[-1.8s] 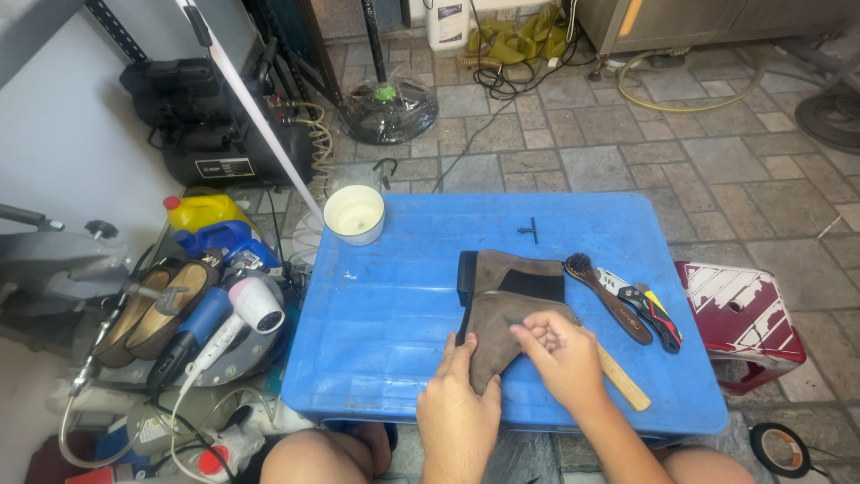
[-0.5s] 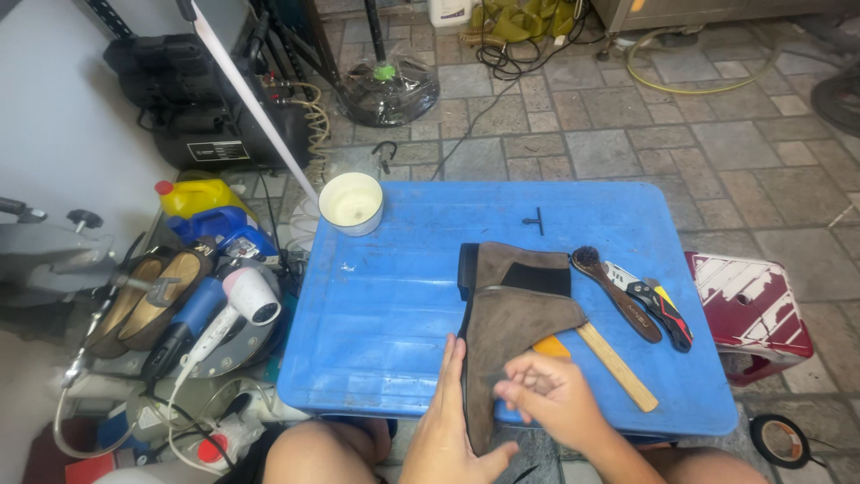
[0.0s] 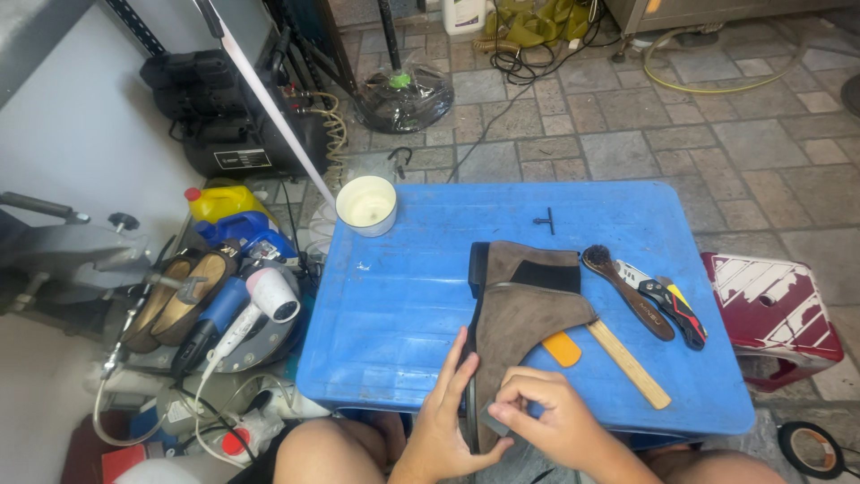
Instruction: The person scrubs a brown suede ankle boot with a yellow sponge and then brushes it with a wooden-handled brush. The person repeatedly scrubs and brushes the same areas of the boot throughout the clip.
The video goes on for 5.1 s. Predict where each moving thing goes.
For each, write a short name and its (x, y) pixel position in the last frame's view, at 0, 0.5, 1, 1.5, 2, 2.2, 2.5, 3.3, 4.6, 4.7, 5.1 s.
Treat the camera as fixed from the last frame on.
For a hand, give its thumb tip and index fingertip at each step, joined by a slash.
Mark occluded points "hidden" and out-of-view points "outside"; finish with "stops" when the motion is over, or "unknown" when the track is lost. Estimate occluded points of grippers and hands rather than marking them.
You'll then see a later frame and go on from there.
small grey scrubbing pad: hidden (528, 388) (517, 396) (506, 403) (493, 410) (486, 410) hidden hidden hidden hidden hidden
right hand: (499, 409)/(504, 409) (507, 381)/(519, 386) (503, 370)/(522, 378) (498, 435)/(501, 394) (515, 431)/(502, 413) (504, 434)/(496, 413) (496, 427)/(481, 398) (495, 438)/(479, 405) (502, 417)/(492, 401) (494, 440)/(486, 420) (491, 438)/(482, 418)

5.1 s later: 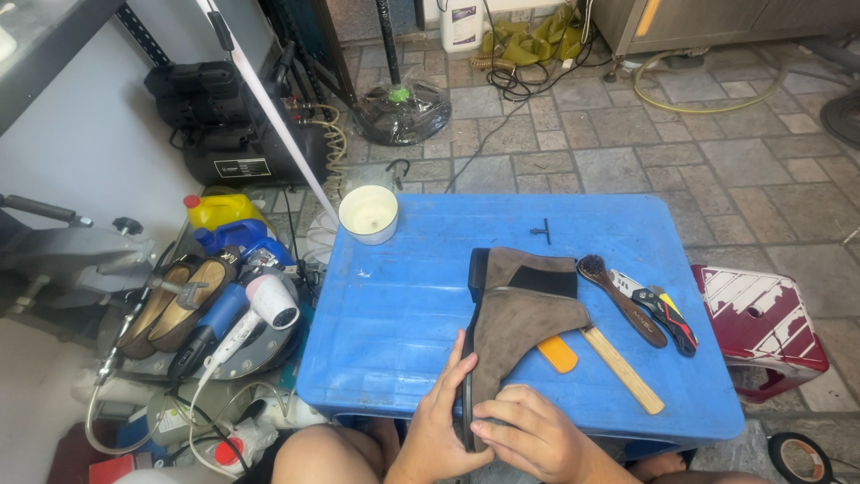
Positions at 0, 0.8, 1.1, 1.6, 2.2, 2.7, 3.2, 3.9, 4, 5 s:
small grey scrubbing pad: hidden (521, 344) (504, 349) (504, 357) (508, 355) (501, 352) (499, 351) (499, 355) stops
left hand: (502, 439)/(473, 353) (511, 379)/(483, 341) (503, 373)/(482, 345) stops
right hand: (489, 443)/(480, 423) (538, 354)/(533, 332) (518, 362)/(512, 347) (511, 364)/(505, 351) (514, 364)/(512, 349) (510, 362)/(509, 350) stops

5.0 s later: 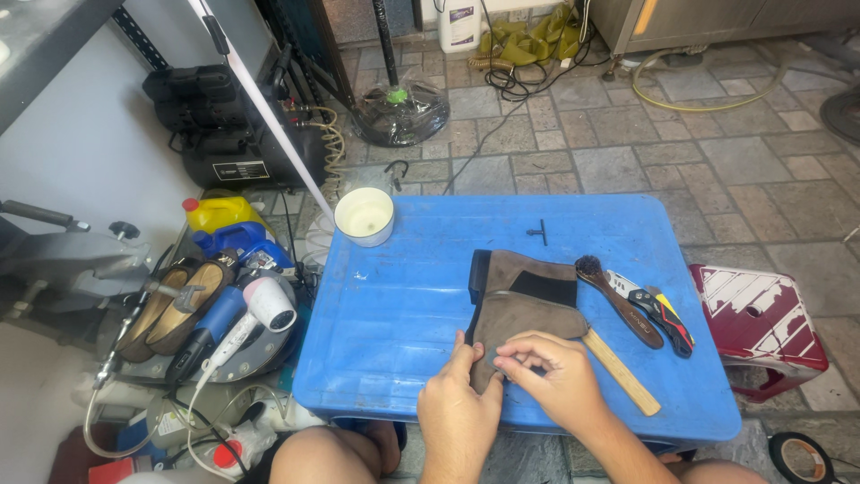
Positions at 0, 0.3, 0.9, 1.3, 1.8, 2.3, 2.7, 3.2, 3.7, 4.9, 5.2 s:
small grey scrubbing pad: (499, 359) (501, 354) (499, 354) (497, 354) (495, 354) (509, 337) (492, 352) (518, 329) (511, 333) (530, 326) (528, 325)
left hand: (500, 376)/(479, 347) (499, 376)/(478, 345) (497, 375)/(478, 345) (496, 374)/(479, 347) (493, 371)/(478, 348) (494, 370)/(480, 348) (493, 368)/(478, 344) (493, 370)/(476, 348) (493, 368)/(479, 347) (497, 371)/(477, 346) (498, 373)/(465, 331)
right hand: (502, 363)/(503, 350) (502, 361)/(505, 349) (505, 370)/(503, 353) (507, 376)/(495, 358) (504, 376)/(492, 356) (515, 367)/(498, 344) (509, 374)/(493, 350) (516, 362)/(502, 337) (514, 365)/(501, 339) (523, 351)/(513, 325) (520, 357)/(504, 335)

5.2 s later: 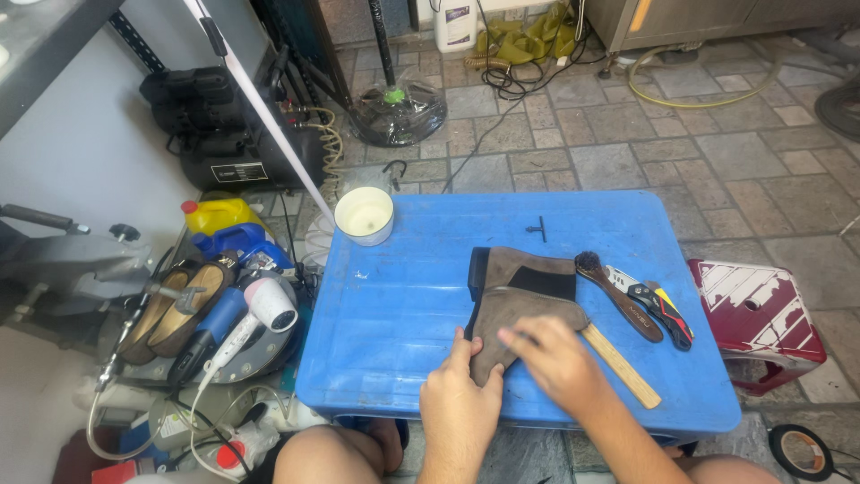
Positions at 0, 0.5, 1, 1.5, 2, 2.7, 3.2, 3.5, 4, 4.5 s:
brown suede ankle boot: (509, 316) (509, 311) (510, 310) (517, 319) (519, 314) (519, 300) (518, 301) (518, 300) (514, 311) (517, 317)
small grey scrubbing pad: (529, 321) (526, 320) (512, 334) (551, 331) (557, 334) (533, 325) (547, 311) (546, 316) (551, 336) (512, 361)
left hand: (499, 369)/(465, 327) (504, 369)/(463, 325) (505, 368)/(465, 321) (507, 397)/(478, 315) (507, 377)/(494, 321) (514, 345)/(504, 307) (515, 345)/(504, 305) (517, 343)/(503, 308) (472, 310)/(470, 313) (482, 324)/(488, 288)
right hand: (520, 353)/(504, 330) (529, 339)/(503, 320) (521, 341)/(494, 331) (559, 339)/(553, 325) (551, 345)/(554, 327) (529, 337)/(527, 320) (536, 327)/(534, 309) (541, 334)/(537, 314) (553, 342)/(552, 324) (511, 369)/(508, 350)

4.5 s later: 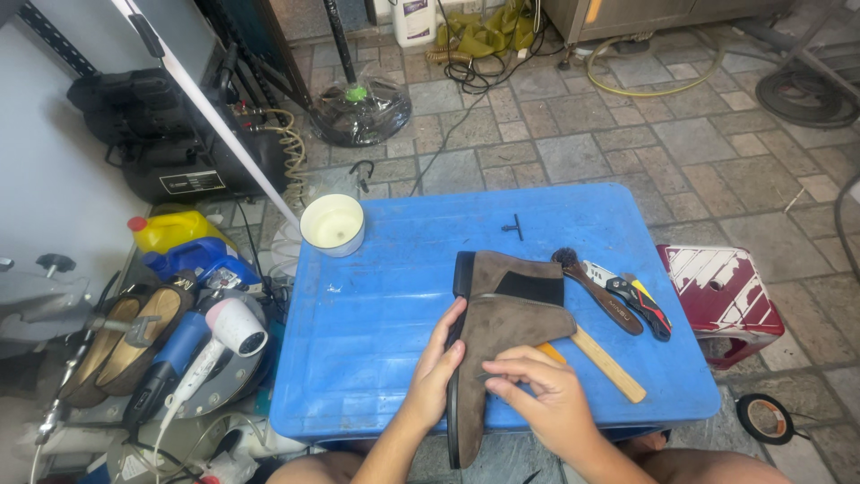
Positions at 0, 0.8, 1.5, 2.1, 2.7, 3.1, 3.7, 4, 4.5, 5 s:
brown suede ankle boot: (496, 331) (492, 328) (494, 329) (486, 329) (488, 329) (482, 331) (483, 335) (479, 338) (484, 326) (483, 330)
small grey scrubbing pad: (494, 378) (491, 348) (529, 318) (500, 306) (518, 294) (498, 291) hidden hidden hidden hidden
left hand: (460, 342)/(463, 300) (458, 343)/(462, 301) (469, 352)/(458, 299) (470, 375)/(461, 298) (480, 366)/(461, 298) (482, 368)/(461, 297) (473, 379)/(462, 296) (470, 384)/(463, 299) (448, 344)/(456, 300) (457, 339)/(458, 303)
right hand: (493, 386)/(489, 366) (492, 360)/(496, 340) (520, 322)/(523, 305) (495, 311)/(503, 296) (509, 299)/(515, 281) (490, 294)/(490, 276) (481, 330)/(482, 316) (479, 313)/(480, 296) (474, 353)/(478, 348) (486, 343)/(488, 343)

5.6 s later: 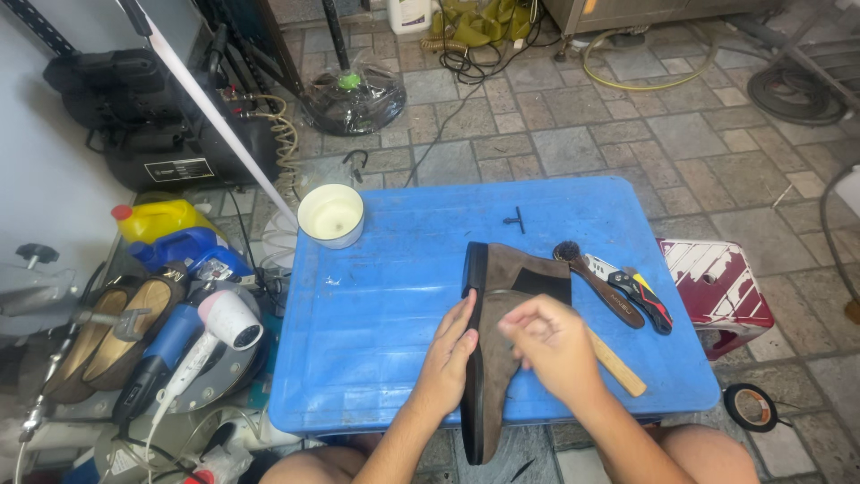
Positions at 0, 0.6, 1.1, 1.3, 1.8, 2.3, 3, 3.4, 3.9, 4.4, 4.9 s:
small grey scrubbing pad: hidden (494, 347) (496, 347) (497, 348) (498, 348) (502, 346) (499, 353) (498, 359) (498, 359) (499, 359) (511, 329)
right hand: (505, 328)/(507, 325) (495, 348)/(497, 340) (498, 344)/(500, 335) (498, 345)/(500, 335) (499, 344)/(499, 333) (502, 340)/(501, 330) (500, 343)/(498, 334) (498, 349)/(497, 340) (499, 350)/(496, 341) (499, 352)/(499, 342) (507, 336)/(508, 330)

